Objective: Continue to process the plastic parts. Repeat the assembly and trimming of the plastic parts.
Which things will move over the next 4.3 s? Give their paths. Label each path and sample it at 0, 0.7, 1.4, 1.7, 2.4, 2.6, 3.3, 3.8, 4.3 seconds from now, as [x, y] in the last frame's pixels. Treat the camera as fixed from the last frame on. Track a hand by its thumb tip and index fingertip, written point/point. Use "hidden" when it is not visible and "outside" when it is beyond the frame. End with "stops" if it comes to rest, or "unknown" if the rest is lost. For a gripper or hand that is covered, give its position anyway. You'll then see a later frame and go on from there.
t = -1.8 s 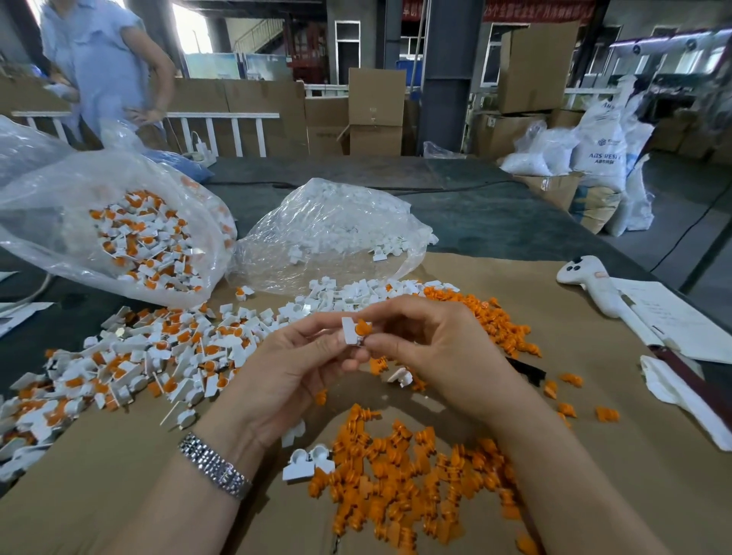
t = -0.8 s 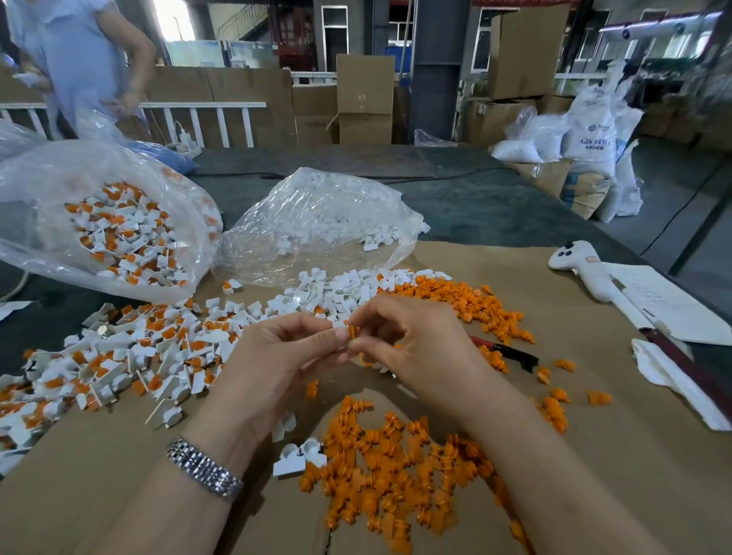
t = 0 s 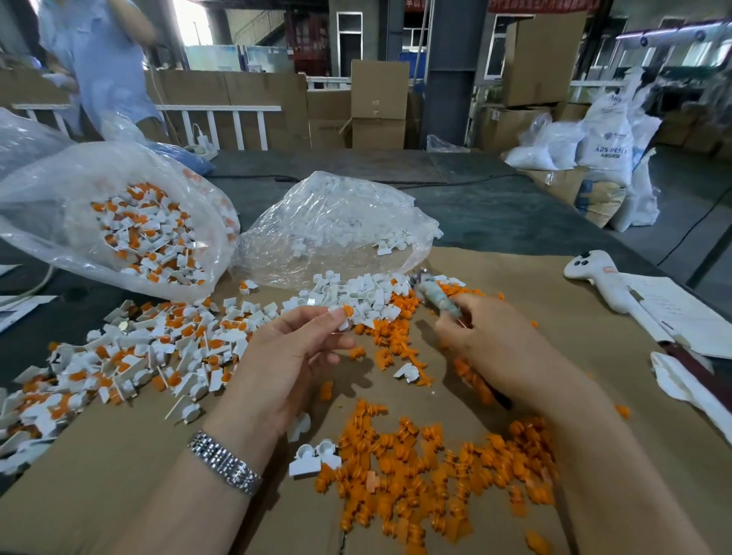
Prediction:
pliers with taped red and black handles: [452, 311] [401, 339] [403, 341] [447, 332] [534, 373] stops
white plastic part: [340, 316] [341, 308] [307, 297] hidden hidden hidden hidden hidden hidden
orange plastic insert: [348, 311] [349, 304] [318, 295] hidden hidden hidden hidden hidden hidden
white plastic part: [299, 427] [299, 427] [299, 427] [299, 427] hidden hidden hidden hidden [361, 373]
left hand: [346, 314]/[345, 312] [347, 307]/[341, 308] [311, 298]/[308, 305] [283, 308]/[287, 289] [353, 343]/[362, 340] [369, 351]/[375, 340] [359, 400]/[361, 370] [325, 424]/[318, 400] [351, 369]/[360, 369]
right hand: [436, 318]/[442, 334] [380, 347]/[394, 369] [373, 342]/[399, 354] [419, 337]/[454, 325] [397, 362]/[398, 356] [394, 342]/[389, 331] [387, 325]/[386, 322] [389, 331]/[389, 327] [392, 320]/[384, 319]

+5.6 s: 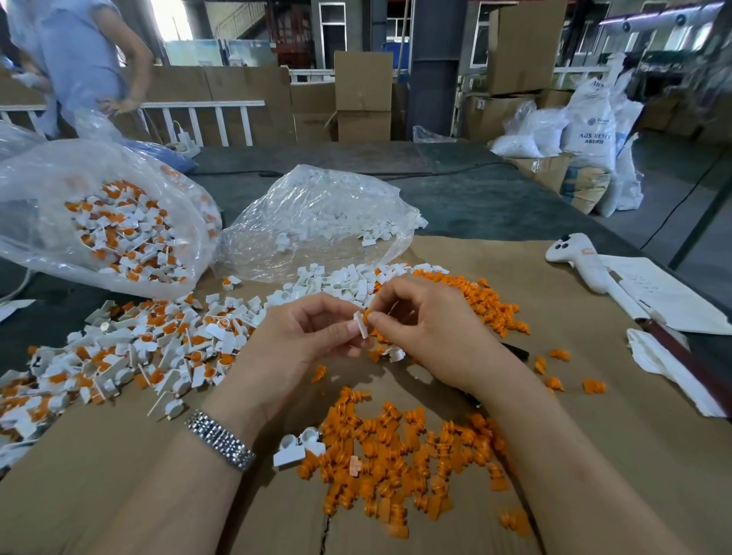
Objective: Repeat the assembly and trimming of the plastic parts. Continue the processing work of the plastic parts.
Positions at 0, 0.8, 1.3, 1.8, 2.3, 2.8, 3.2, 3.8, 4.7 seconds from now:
pliers with taped red and black handles: [515, 352] [515, 352] [515, 352] [515, 352] [515, 352] [424, 335] [421, 336] [436, 311] [367, 309]
white plastic part: [360, 325] [347, 303] [349, 301] [348, 299] [348, 307] [335, 305] [331, 303] [325, 298] [314, 273]
orange plastic insert: [367, 317] [360, 300] [361, 301] [360, 303] [359, 304] [342, 299] [338, 298] [333, 292] [323, 273]
left hand: [359, 325]/[366, 316] [342, 313]/[358, 295] [345, 316]/[359, 300] [350, 304]/[353, 303] [350, 305]/[352, 305] [339, 301]/[337, 297] [336, 295]/[334, 292] [331, 292]/[327, 288] [319, 274]/[316, 273]
right hand: [368, 317]/[372, 317] [371, 309]/[363, 291] [364, 313]/[363, 294] [364, 316]/[365, 295] [362, 316]/[363, 300] [412, 343]/[443, 319] [400, 355]/[431, 323] [433, 319]/[445, 329] [352, 317]/[365, 342]

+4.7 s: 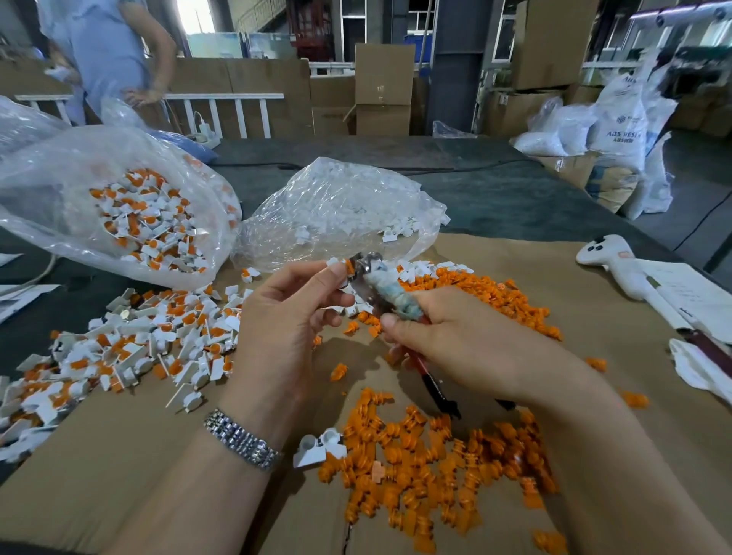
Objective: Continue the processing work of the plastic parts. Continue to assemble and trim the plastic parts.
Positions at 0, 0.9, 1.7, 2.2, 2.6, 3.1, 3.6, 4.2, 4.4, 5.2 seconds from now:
pliers with taped red and black handles: [407, 309] [454, 273] [457, 315] [571, 353] stops
white plastic part: [417, 355] [417, 355] [391, 338] [375, 327] [384, 320] [390, 328] [378, 309] [377, 305] [374, 304] [378, 299]
orange plastic insert: hidden hidden hidden hidden [396, 303] [399, 327] [387, 305] [387, 299] [387, 300] [386, 305]
left hand: [345, 269]/[341, 268] [307, 270]/[311, 272] [424, 347]/[409, 342] [374, 326]/[383, 315] [372, 321]/[385, 309] [382, 335]/[389, 313] [371, 316]/[389, 301] [373, 308]/[386, 292] [370, 307]/[387, 291] [380, 312]/[377, 302]
right hand: [378, 315]/[390, 342] [418, 263]/[434, 300] [423, 316]/[456, 304] [400, 321]/[408, 321] [408, 303]/[398, 297] [397, 318]/[392, 312] [397, 307]/[393, 300] [387, 306]/[394, 298] [385, 313]/[382, 288] [385, 313]/[382, 291]

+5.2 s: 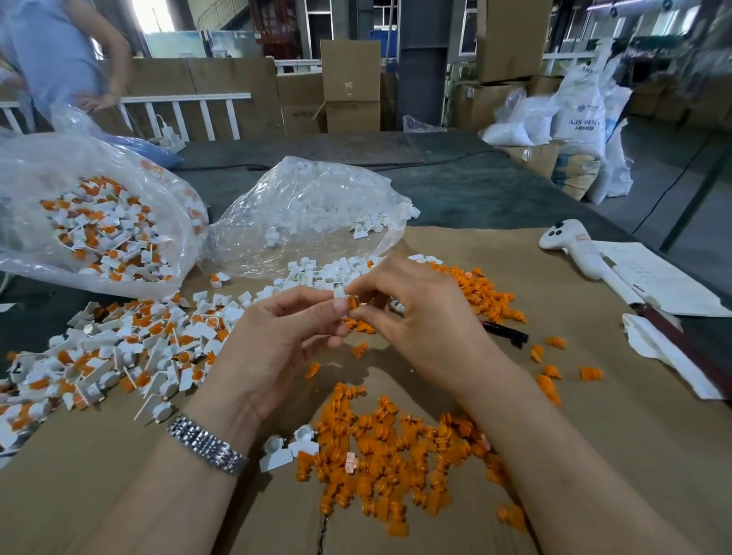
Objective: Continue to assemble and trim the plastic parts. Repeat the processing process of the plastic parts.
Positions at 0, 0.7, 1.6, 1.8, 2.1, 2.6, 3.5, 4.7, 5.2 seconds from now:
pliers with taped red and black handles: [499, 330] [425, 316] [363, 309] [357, 312] [356, 311] [424, 306] [513, 333] stops
white plastic part: [341, 295] [321, 291] [306, 273] [304, 272] [299, 271] hidden hidden hidden hidden
orange plastic insert: [352, 301] [329, 289] [315, 274] [314, 274] [311, 272] hidden hidden hidden hidden
left hand: [345, 308]/[343, 298] [326, 293]/[324, 285] [315, 277]/[310, 273] [315, 280]/[306, 278] [306, 272]/[310, 273] [298, 286]/[301, 287] [337, 314]/[343, 315] [333, 319]/[353, 308] [348, 329]/[356, 317]
right hand: [352, 309]/[348, 287] [419, 333]/[445, 324] [343, 316]/[357, 343] [331, 312]/[361, 336] [329, 309]/[361, 342] [401, 316]/[436, 306] [345, 320]/[342, 320] [367, 323]/[361, 315] [375, 304]/[377, 307]

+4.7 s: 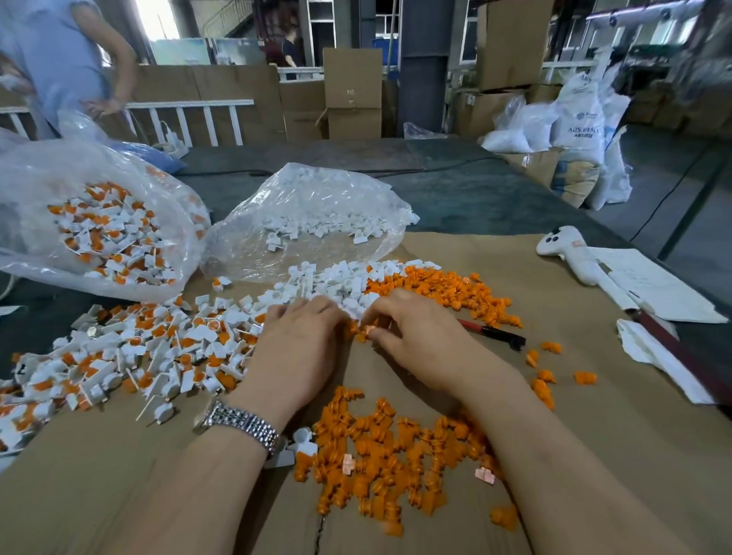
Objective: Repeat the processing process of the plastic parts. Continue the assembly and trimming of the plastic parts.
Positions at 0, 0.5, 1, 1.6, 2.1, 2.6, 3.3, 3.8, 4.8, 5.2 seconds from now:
pliers with taped red and black handles: [478, 328] [478, 328] [478, 328] [478, 328] [478, 328] [478, 328] [478, 328] [478, 328] [397, 296] [361, 309]
white plastic part: hidden hidden hidden [350, 303] [350, 306] [340, 297] [341, 297] [341, 304] [315, 282] [313, 280]
orange plastic insert: hidden [368, 315] [359, 310] [360, 300] [356, 300] [353, 293] [353, 302] [352, 307] [323, 278] [321, 276]
left hand: [332, 323]/[352, 312] [347, 332]/[354, 321] [365, 338]/[365, 290] [343, 306]/[335, 272] [347, 314]/[351, 298] [340, 311]/[350, 288] [345, 311]/[341, 302] [345, 314]/[341, 313] [320, 281]/[322, 285] [320, 280]/[319, 282]
right hand: [366, 327]/[359, 319] [373, 309]/[375, 311] [361, 311]/[358, 312] [367, 298]/[365, 298] [362, 300]/[362, 300] [359, 306]/[349, 283] [352, 313]/[350, 289] [348, 317]/[348, 295] [383, 303]/[387, 328] [350, 318]/[368, 347]

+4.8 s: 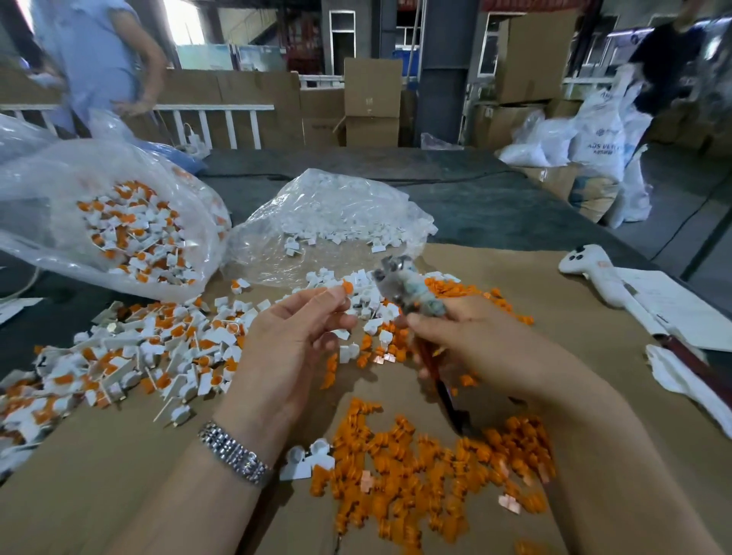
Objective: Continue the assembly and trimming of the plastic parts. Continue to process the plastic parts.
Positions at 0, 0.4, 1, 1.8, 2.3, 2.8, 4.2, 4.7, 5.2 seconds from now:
pliers with taped red and black handles: [430, 311] [396, 324] [390, 330] [457, 326] [543, 363] stops
white plastic part: hidden hidden hidden hidden [353, 335] [368, 336] [365, 320] [362, 315] [368, 309]
orange plastic insert: hidden hidden hidden hidden hidden [402, 306] [377, 313] stops
left hand: [345, 291]/[346, 294] [345, 289]/[343, 291] [338, 290]/[334, 294] [361, 346]/[370, 338] [349, 312]/[362, 309] [360, 338]/[365, 320] [362, 327]/[374, 315] [359, 322]/[375, 307] [365, 316]/[372, 310]
right hand: [408, 316]/[409, 341] [374, 329]/[390, 360] [356, 328]/[387, 362] [426, 337]/[465, 320] [382, 354]/[394, 343] [409, 307]/[400, 302] [377, 321]/[387, 327] [377, 321]/[374, 301] [377, 322]/[381, 301]

